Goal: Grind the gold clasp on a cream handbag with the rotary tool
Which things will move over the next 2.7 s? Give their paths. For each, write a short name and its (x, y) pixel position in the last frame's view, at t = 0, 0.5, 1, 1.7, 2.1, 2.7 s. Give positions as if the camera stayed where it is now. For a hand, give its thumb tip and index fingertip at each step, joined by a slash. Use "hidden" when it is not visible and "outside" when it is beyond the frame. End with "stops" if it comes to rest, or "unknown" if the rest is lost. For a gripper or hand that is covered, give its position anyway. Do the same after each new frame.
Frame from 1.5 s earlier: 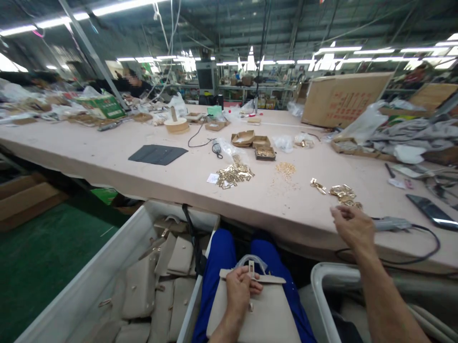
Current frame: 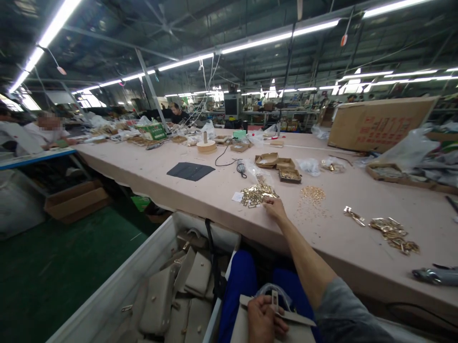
cream handbag: (276, 327) outside stops
gold clasp plate: hidden (285, 279) (279, 301) stops
left hand: (279, 303)/(278, 303) (282, 302)/(284, 303) (281, 303)/(285, 297) (281, 306)/(286, 298) (281, 306)/(285, 296) (282, 303)/(284, 300)
right hand: (264, 204)/(264, 206) (287, 280)/(285, 280) (282, 293)/(280, 293) stops

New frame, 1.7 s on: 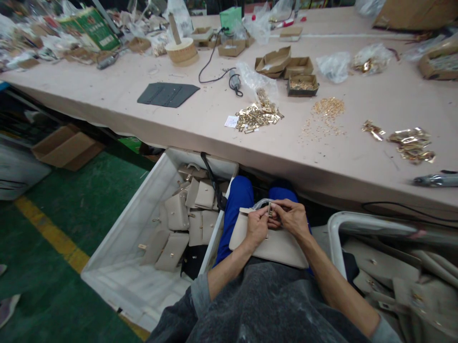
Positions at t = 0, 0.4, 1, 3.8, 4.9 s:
cream handbag: (270, 242) (269, 243) (270, 242) (275, 232) (276, 230)
grey corded rotary tool: (439, 180) (439, 180) (439, 180) (387, 143) hidden
right hand: (272, 204)/(271, 203) (271, 204)/(271, 204) (271, 205)/(270, 204) (400, 123)/(398, 133) unknown

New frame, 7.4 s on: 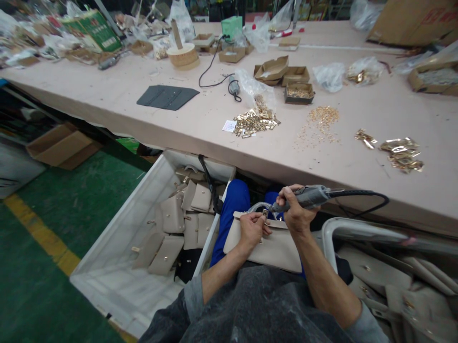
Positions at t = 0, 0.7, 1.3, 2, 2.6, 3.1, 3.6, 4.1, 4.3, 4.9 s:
grey corded rotary tool: (302, 198) (286, 199) (314, 193) (379, 150) (367, 144) (365, 144) (365, 143) (367, 144) (369, 146) (355, 184)
right hand: (286, 188)/(287, 192) (264, 197)/(270, 199) (286, 190)/(289, 194) (384, 131)/(392, 144) (366, 131)/(375, 137) (364, 131)/(372, 137) (365, 130)/(372, 137) (368, 130)/(374, 137) (370, 132)/(378, 139) (350, 168)/(355, 173)

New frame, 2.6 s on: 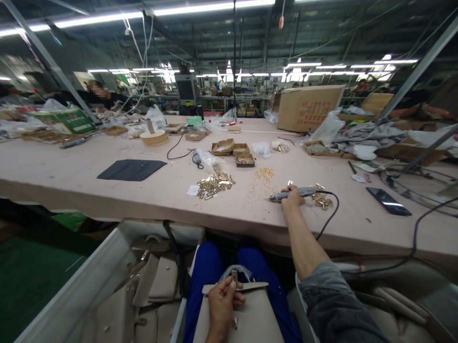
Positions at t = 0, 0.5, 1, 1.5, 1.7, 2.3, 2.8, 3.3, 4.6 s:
cream handbag: (240, 314) (240, 315) (240, 316) (240, 315) (240, 317) (246, 326) stops
grey corded rotary tool: (293, 194) (293, 194) (292, 193) (294, 194) (294, 195) (291, 231) (260, 260) (256, 262) (250, 265)
right hand: (289, 186)/(295, 189) (288, 186)/(294, 189) (289, 185)/(294, 189) (290, 185)/(295, 189) (291, 187)/(297, 191) (284, 218)/(288, 221) (249, 249)/(255, 250) (244, 252)/(249, 253) (235, 256)/(239, 260)

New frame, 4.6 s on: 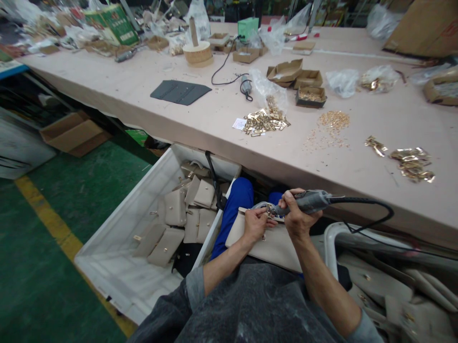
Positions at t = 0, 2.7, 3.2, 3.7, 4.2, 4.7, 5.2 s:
cream handbag: (268, 241) (165, 232) (175, 263) hidden hidden hidden hidden
grey corded rotary tool: (302, 203) hidden hidden (442, 186) (414, 181) stops
left hand: (272, 212)/(275, 213) (144, 235)/(148, 241) (141, 252)/(146, 256) (255, 218)/(256, 212) (261, 229)/(266, 221) (269, 222)/(266, 220) (271, 223)/(267, 221)

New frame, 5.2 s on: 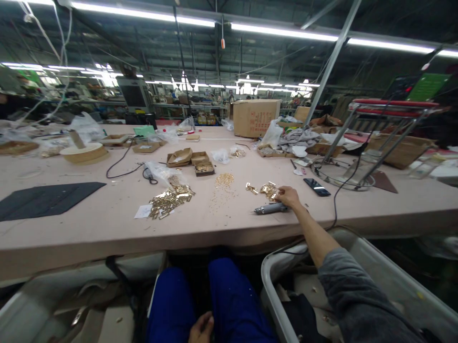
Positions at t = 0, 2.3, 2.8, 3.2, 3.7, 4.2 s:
cream handbag: hidden (430, 334) (358, 335) (295, 337) (211, 338) (203, 339)
left hand: (217, 314)/(215, 312) (225, 312)/(222, 310) (220, 310)/(212, 294) unknown
right hand: (286, 185)/(289, 187) outside unknown

